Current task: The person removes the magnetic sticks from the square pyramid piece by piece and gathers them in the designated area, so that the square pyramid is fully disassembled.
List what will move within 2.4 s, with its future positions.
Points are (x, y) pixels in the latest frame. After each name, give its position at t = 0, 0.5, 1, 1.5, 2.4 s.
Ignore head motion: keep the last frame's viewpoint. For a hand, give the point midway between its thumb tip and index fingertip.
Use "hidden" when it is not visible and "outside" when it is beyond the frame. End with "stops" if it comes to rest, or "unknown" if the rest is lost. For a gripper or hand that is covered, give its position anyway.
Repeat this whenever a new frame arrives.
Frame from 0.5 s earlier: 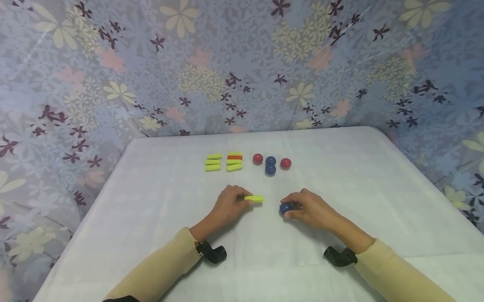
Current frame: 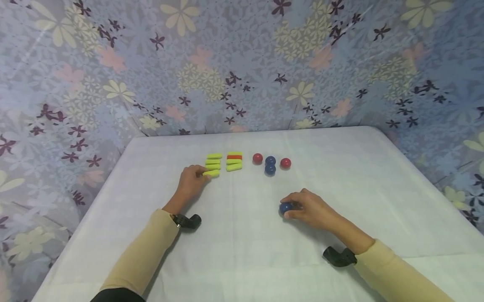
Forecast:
blue magnetic ball: (286, 209) (286, 209) (286, 210) (286, 209) (283, 173)
left hand: (216, 173) (216, 171) (231, 202) (246, 240) (244, 239)
right hand: (289, 209) (289, 209) (290, 209) (289, 209) (290, 170)

